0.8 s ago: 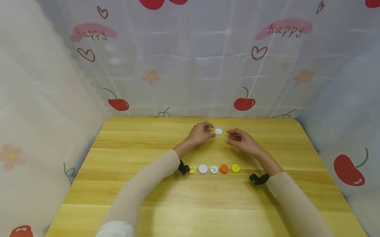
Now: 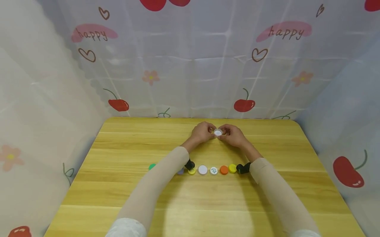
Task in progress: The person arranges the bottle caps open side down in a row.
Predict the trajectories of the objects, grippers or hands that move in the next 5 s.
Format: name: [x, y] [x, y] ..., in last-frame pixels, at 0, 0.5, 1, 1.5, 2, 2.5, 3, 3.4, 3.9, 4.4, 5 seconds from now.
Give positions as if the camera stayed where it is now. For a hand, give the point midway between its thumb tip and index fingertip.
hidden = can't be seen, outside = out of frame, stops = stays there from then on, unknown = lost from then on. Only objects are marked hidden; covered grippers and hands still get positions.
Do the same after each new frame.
white bottle cap: [218, 133] [218, 135] [215, 145] [212, 153] [212, 156] [211, 159] [208, 156] [207, 158] [211, 161] [219, 165] [244, 170]
left hand: [218, 133] [218, 135] [213, 146] [209, 153] [208, 157] [207, 160] [205, 158] [203, 160] [209, 162] [219, 167] [242, 169]
right hand: [221, 133] [221, 136] [218, 147] [216, 154] [216, 158] [215, 161] [213, 156] [212, 160] [215, 161] [223, 169] [246, 172]

